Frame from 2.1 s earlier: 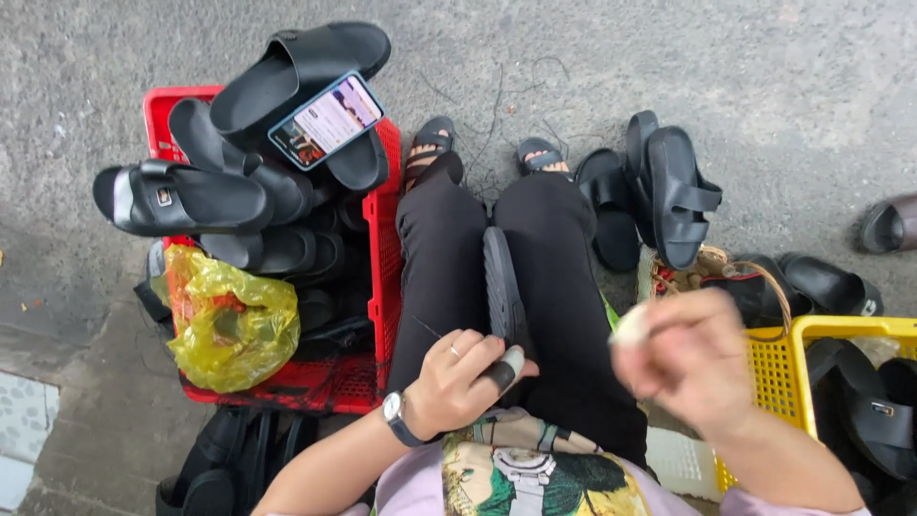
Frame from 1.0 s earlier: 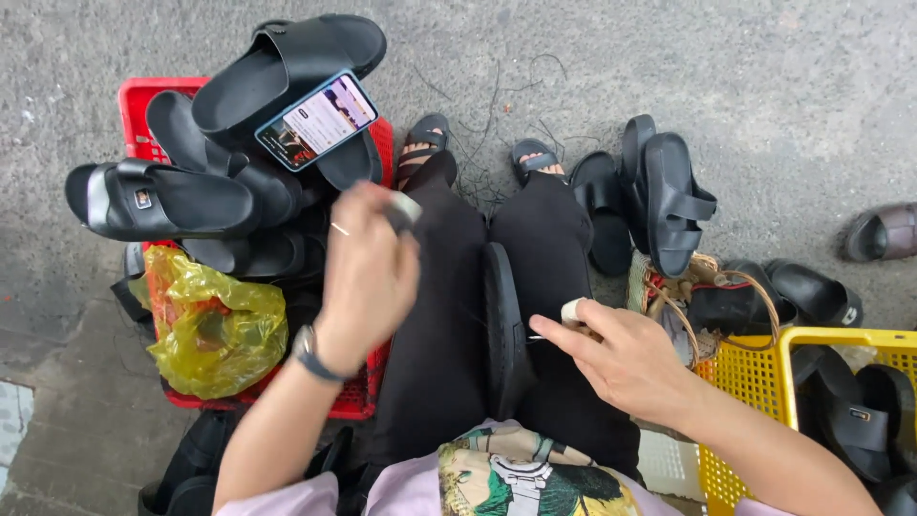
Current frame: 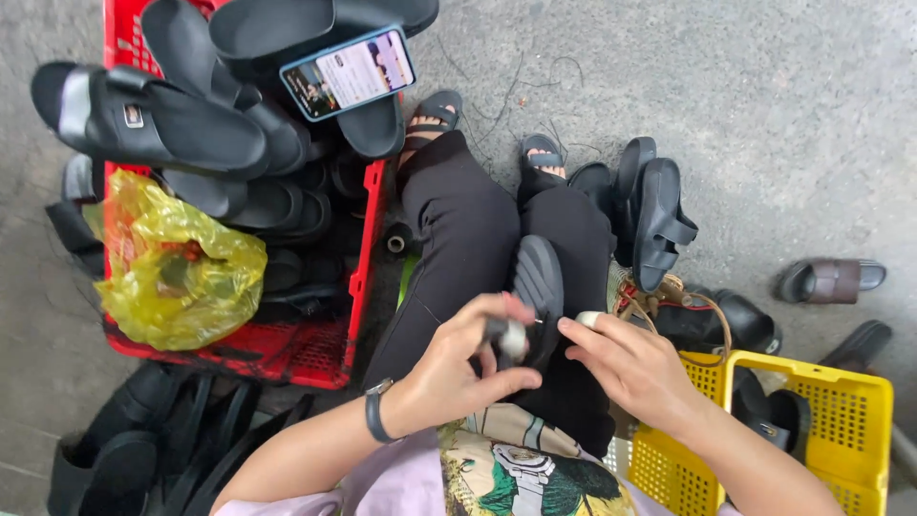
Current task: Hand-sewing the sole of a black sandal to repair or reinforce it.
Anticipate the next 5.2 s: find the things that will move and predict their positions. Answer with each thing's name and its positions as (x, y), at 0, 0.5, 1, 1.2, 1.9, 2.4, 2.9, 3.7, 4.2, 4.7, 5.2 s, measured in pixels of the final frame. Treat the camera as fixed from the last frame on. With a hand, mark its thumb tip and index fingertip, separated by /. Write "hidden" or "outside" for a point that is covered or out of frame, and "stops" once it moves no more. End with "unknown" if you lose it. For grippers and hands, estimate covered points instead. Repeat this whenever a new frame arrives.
sewing awl: (570, 328) (588, 338) (563, 335) (562, 330) (626, 356) (661, 369) (602, 371) (581, 325) (562, 322) (642, 320) (626, 345)
black sewing thread: (434, 314) (418, 307) (425, 331) (505, 320) (460, 307) (453, 306) (586, 336) (449, 276) (516, 311) (454, 294) (453, 309)
left hand: (532, 379)/(515, 346) (522, 348)/(515, 298) (516, 369)/(525, 339) (526, 343)/(520, 309) (542, 347)/(531, 353) (541, 351)/(526, 357) (549, 307)/(550, 321) (534, 336)/(506, 314) (524, 360)/(514, 340) (549, 332)/(550, 323) (533, 350)/(526, 349)
right hand: (578, 357)/(564, 322) (589, 350)/(542, 318) (562, 349)/(559, 324) (566, 347)/(563, 325) (634, 365)/(626, 346) (648, 375)/(650, 351) (583, 370)/(569, 358) (592, 335)/(552, 311) (566, 335)/(557, 307) (652, 343)/(604, 311) (632, 365)/(629, 333)

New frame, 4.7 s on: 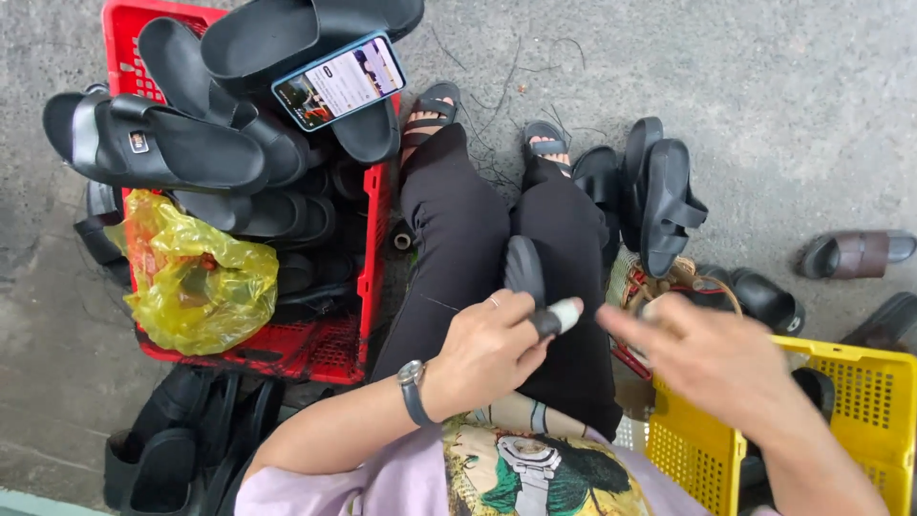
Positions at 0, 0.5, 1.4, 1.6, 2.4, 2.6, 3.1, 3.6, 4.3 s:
black sandal with ridged sole: (524, 294) (519, 308) (527, 323) (527, 323) (525, 311) (524, 300) (521, 299) (524, 294) (516, 319)
sewing awl: (638, 318) (619, 347) (563, 341) (570, 339) (550, 330) (560, 330) (598, 337) (561, 348) (548, 369)
black sewing thread: (441, 304) (441, 319) (476, 282) (467, 283) (430, 286) (429, 294) (427, 314) (440, 312) (468, 302)
left hand: (540, 337)/(539, 328) (525, 355)/(516, 355) (444, 197)/(436, 191) (503, 322)/(502, 265) (537, 344)/(505, 306) (518, 369)/(511, 353) (530, 347)/(516, 333) (534, 347)/(529, 312) (400, 262)/(383, 245)
right hand: (649, 341)/(597, 311) (626, 367)/(620, 336) (569, 349)/(552, 331) (579, 346)/(542, 324) (558, 336)/(542, 316) (556, 338)/(555, 310) (607, 352)/(569, 325) (558, 352)/(546, 341) (544, 369)/(534, 368)

